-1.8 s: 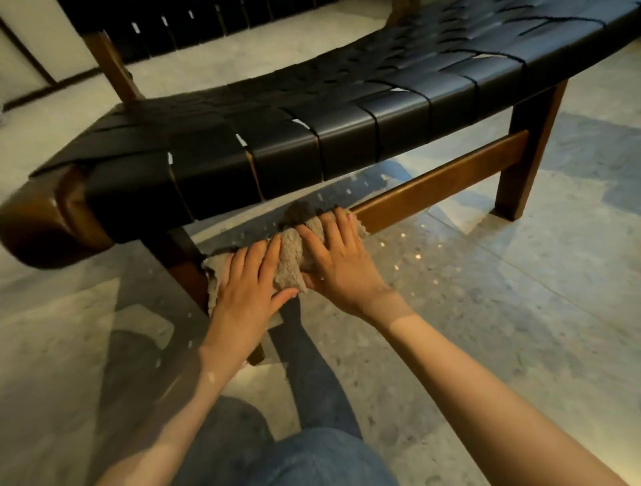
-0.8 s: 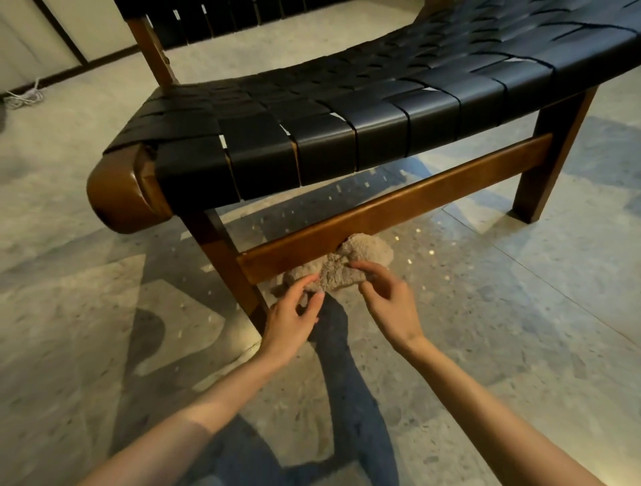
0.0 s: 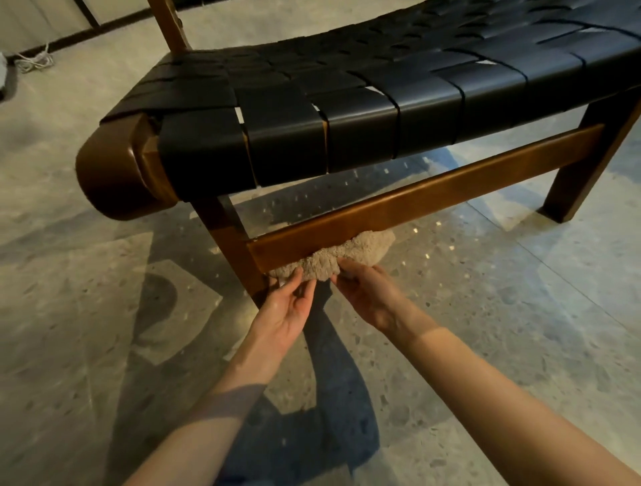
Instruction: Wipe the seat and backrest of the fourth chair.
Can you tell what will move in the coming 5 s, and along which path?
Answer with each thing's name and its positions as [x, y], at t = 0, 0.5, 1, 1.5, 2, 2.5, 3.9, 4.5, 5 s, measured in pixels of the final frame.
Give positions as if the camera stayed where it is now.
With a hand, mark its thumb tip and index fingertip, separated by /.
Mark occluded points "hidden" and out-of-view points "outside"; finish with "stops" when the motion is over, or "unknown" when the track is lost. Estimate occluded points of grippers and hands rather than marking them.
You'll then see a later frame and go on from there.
beige fluffy cleaning cloth: [330, 260] [345, 255] [411, 227] [498, 199] [580, 170] outside outside [640, 121] [634, 174]
left hand: [301, 270]/[301, 258] [310, 270]/[320, 260] [380, 248]/[387, 231] [470, 213]/[472, 202] [555, 179]/[561, 169] [628, 199]/[602, 194] [638, 72]/[631, 36] [616, 140]/outside [577, 146]/[610, 109]
right hand: [337, 265]/[337, 259] [366, 250]/[360, 236] [433, 221]/[432, 221] [516, 191]/[511, 187] [605, 169]/[595, 168] outside outside outside outside

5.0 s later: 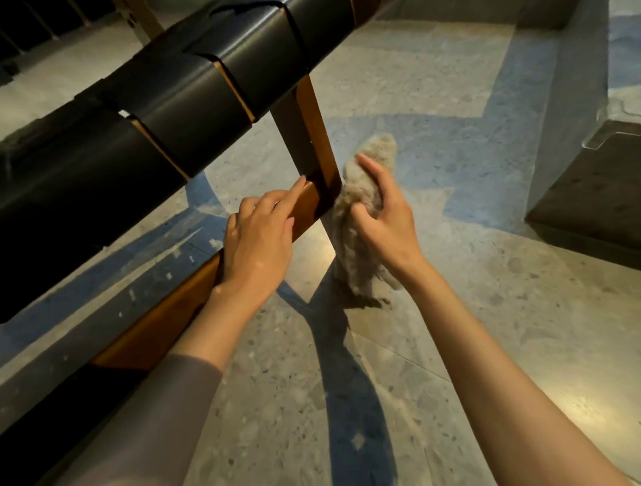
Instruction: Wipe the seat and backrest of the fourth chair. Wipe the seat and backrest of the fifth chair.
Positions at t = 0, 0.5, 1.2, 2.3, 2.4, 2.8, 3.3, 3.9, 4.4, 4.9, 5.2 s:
beige fluffy cleaning cloth: [358, 225] [338, 265] [343, 278] [351, 273] [354, 260] [377, 275] hidden hidden hidden hidden hidden
left hand: [292, 217]/[298, 170] [293, 215]/[299, 176] [292, 215]/[297, 176] [281, 238]/[287, 183] [284, 241]/[285, 188] [358, 278]/[351, 229] unknown
right hand: [355, 204]/[358, 158] [333, 229]/[338, 204] [337, 248]/[344, 227] [353, 231]/[363, 228] [350, 213]/[357, 200] [382, 192]/[393, 193] unknown

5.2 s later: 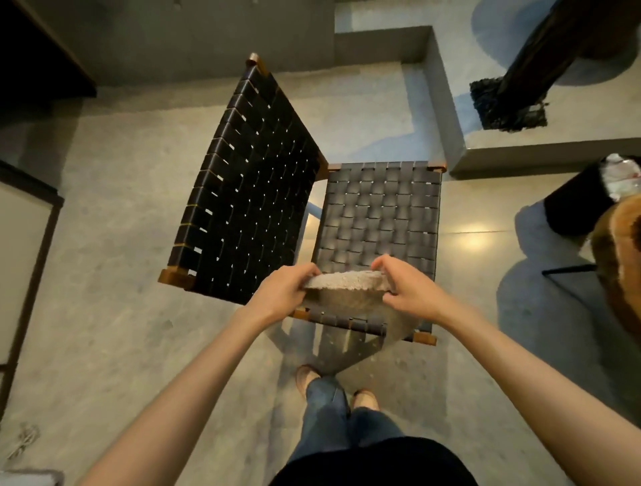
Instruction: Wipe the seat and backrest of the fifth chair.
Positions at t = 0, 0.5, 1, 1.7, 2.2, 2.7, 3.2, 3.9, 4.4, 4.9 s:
beige fluffy cleaning cloth: [351, 294] [369, 289] [373, 280] [364, 299] [370, 293] [371, 323] [392, 351] [424, 335] [419, 329] [429, 334]
left hand: [309, 287]/[322, 277] [323, 276]/[336, 268] [327, 277]/[344, 274] [341, 275]/[342, 266] [341, 277]/[328, 270] [363, 311]/[365, 306] [368, 322]/[387, 341] [372, 331]/[386, 322] [372, 331]/[385, 323] [369, 337]/[381, 325]
right hand: [375, 296]/[367, 273] [417, 289]/[402, 279] [414, 324]/[403, 304] [403, 298]/[406, 300] [399, 297]/[419, 299] [389, 323]/[388, 321] [392, 357]/[400, 347] [422, 335]/[442, 333] [420, 329]/[431, 326] [425, 339]/[442, 342]

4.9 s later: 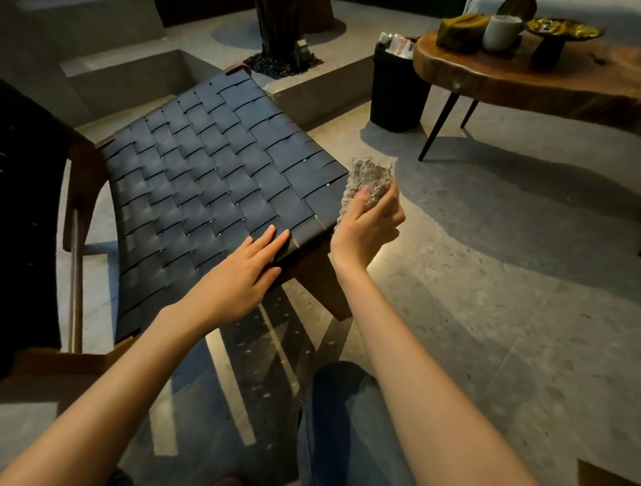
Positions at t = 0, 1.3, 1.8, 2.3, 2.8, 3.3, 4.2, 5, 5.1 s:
beige fluffy cleaning cloth: [366, 183] [328, 240] [336, 337] [333, 343] [356, 317] [298, 312] [244, 303] [232, 310] [210, 324]
left hand: [280, 265]/[284, 222] [259, 298]/[256, 248] [336, 340]/[309, 317] [315, 329]/[310, 320] [372, 378]/[328, 301] [269, 321]/[262, 307] [210, 324]/[217, 278] [191, 331]/[198, 289] [167, 353]/[172, 307]
right hand: [366, 188]/[393, 181] [311, 278]/[338, 233] [348, 325]/[335, 301] [331, 367]/[329, 310] [358, 284]/[374, 267] [369, 268]/[381, 266] [261, 296]/[268, 272] [258, 299]/[267, 275] [233, 318]/[241, 294]

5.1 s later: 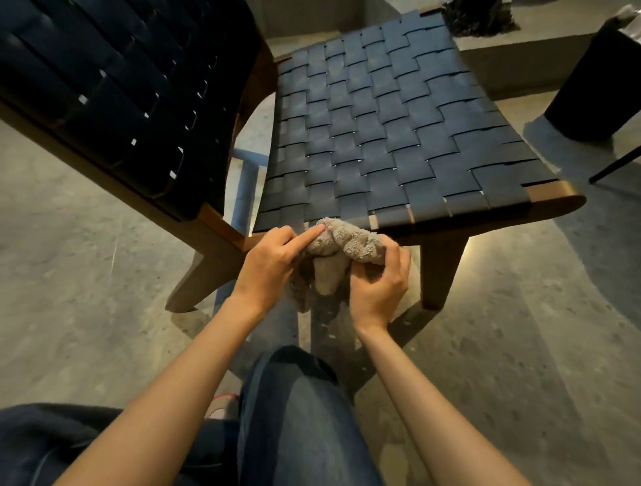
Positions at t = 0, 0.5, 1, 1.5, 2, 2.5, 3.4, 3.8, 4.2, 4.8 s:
beige fluffy cleaning cloth: [335, 252] [265, 267] [394, 233] [446, 290] [445, 256] [440, 273] [438, 279] [441, 255] [439, 254] [322, 293]
left hand: [292, 259]/[313, 222] [233, 270]/[238, 229] [360, 233]/[368, 205] [414, 277]/[412, 267] [428, 262]/[412, 246] [429, 270]/[420, 252] [429, 275]/[416, 258] [427, 252]/[411, 246] [420, 255]/[411, 247] [309, 290]/[306, 281]
right hand: [355, 256]/[371, 238] [282, 265]/[284, 265] [424, 232]/[432, 229] [487, 275]/[487, 275] [456, 259]/[477, 238] [453, 262]/[454, 246] [446, 264]/[456, 248] [457, 253]/[467, 237] [449, 258]/[470, 246] [338, 290]/[347, 278]

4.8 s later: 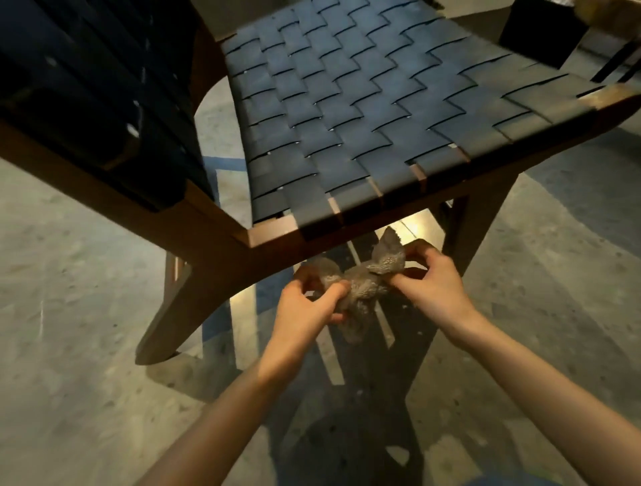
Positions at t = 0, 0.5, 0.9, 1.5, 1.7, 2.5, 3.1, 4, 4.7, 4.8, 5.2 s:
beige fluffy cleaning cloth: [361, 282] [190, 344] [195, 302] [213, 288] [184, 309] [163, 335] [214, 268] outside hidden hidden outside
left hand: [347, 280]/[337, 271] [150, 336]/[125, 330] [163, 276]/[143, 269] [191, 288]/[184, 248] [172, 316]/[163, 283] [153, 348]/[146, 315] [203, 267]/[173, 237] outside unknown
right hand: [378, 273]/[385, 255] [228, 325]/[226, 315] [238, 307]/[239, 304] [225, 288]/[243, 272] [204, 310]/[211, 295] [188, 350]/[184, 343] [239, 277]/[245, 254] outside unknown

